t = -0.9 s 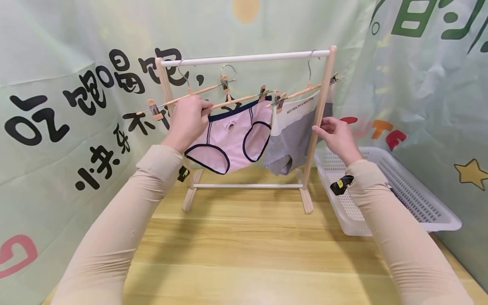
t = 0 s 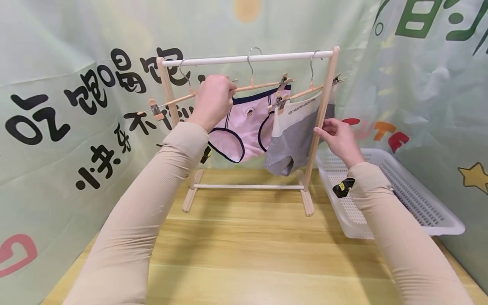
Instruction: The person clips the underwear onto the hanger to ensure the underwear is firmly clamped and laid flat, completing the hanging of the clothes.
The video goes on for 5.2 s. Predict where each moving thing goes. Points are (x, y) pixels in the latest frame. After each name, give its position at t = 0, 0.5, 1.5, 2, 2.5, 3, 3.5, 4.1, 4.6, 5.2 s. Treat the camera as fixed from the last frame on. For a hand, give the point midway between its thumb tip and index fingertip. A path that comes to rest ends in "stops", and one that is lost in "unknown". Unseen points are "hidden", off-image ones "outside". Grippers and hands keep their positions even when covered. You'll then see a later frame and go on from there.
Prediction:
navy underwear with white waistband: hidden hidden (372, 205) (372, 205) (377, 203) (374, 206) (370, 205) (363, 195) (356, 188) (343, 176)
left hand: (237, 93) (248, 97) (233, 122) (225, 165) (226, 194) (229, 206) (233, 212) (234, 211) stops
right hand: (321, 126) (322, 126) (326, 132) (350, 165) (369, 189) (374, 202) (375, 201) (375, 179) (381, 169) (377, 157)

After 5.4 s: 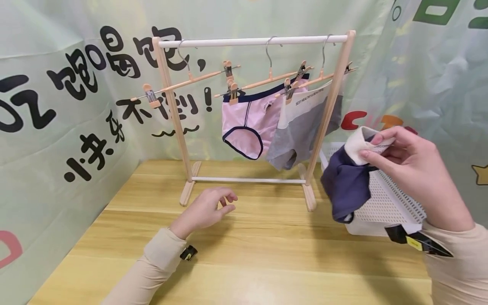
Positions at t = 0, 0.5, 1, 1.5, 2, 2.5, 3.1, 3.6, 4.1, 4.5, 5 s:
navy underwear with white waistband: (348, 176) (282, 203) (254, 221) (255, 222) (253, 225) (253, 225) (246, 225) (247, 230) (241, 228) (238, 222) (239, 211)
left hand: (240, 205) (239, 201) (234, 205) (237, 203) (236, 202) (237, 205) (222, 194) (220, 209) (209, 198) (205, 194) (201, 186)
right hand: (373, 153) (291, 176) (263, 190) (265, 199) (254, 203) (256, 200) (271, 200) (280, 202) (288, 209) (286, 201) (289, 184)

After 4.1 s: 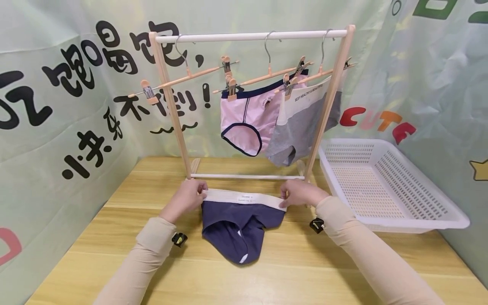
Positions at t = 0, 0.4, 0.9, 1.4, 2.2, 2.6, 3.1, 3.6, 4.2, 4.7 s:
navy underwear with white waistband: (240, 225) (237, 219) (238, 207) (239, 201) (247, 193) (248, 190) (242, 218) (245, 218) (250, 220) (249, 219)
left hand: (208, 196) (204, 191) (200, 183) (198, 172) (198, 165) (197, 157) (213, 180) (229, 220) (235, 214) (225, 219)
right hand: (287, 206) (285, 198) (288, 181) (290, 168) (303, 165) (306, 160) (283, 184) (279, 220) (282, 215) (280, 209)

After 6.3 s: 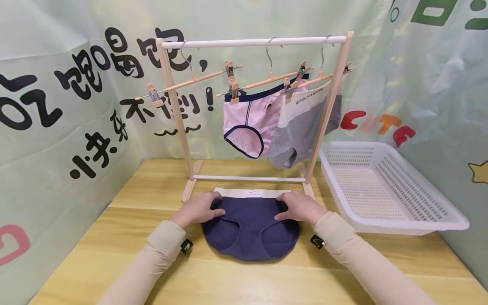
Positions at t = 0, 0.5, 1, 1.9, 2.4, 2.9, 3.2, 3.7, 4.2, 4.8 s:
wooden clip hanger: (193, 80) (193, 80) (193, 80) (194, 81) (194, 73) (184, 66) (172, 79) (164, 101) (175, 138) (200, 170)
left hand: (225, 205) (169, 152) (139, 100) (177, 88) (177, 84) (165, 81) (151, 94) (145, 119) (154, 155) (183, 179)
right hand: (279, 211) (288, 187) (297, 175) (300, 175) (299, 177) (295, 183) (290, 190) (283, 199) (278, 207) (276, 212)

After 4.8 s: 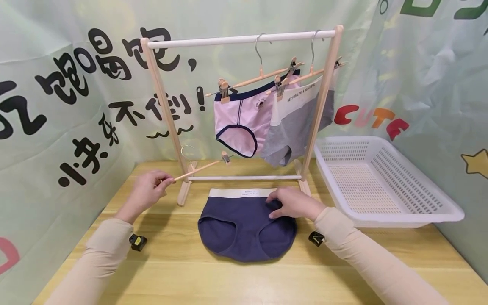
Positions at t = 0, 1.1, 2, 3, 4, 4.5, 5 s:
wooden clip hanger: (194, 172) (246, 180) (248, 186) stops
left hand: (176, 181) (231, 182) (233, 188) (208, 195) (213, 197) stops
right hand: (272, 211) (261, 220) (264, 224) (241, 197) (221, 186) (219, 181) (219, 180)

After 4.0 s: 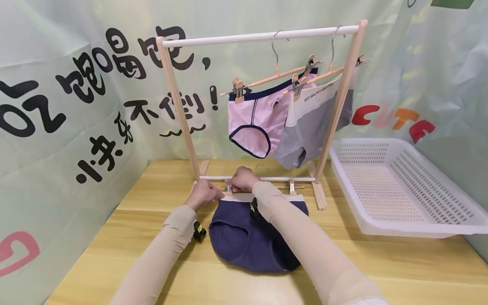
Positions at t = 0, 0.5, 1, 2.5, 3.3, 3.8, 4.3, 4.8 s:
left hand: (224, 198) (224, 199) (224, 198) (223, 194) (224, 194) (223, 193) (220, 192) (216, 191)

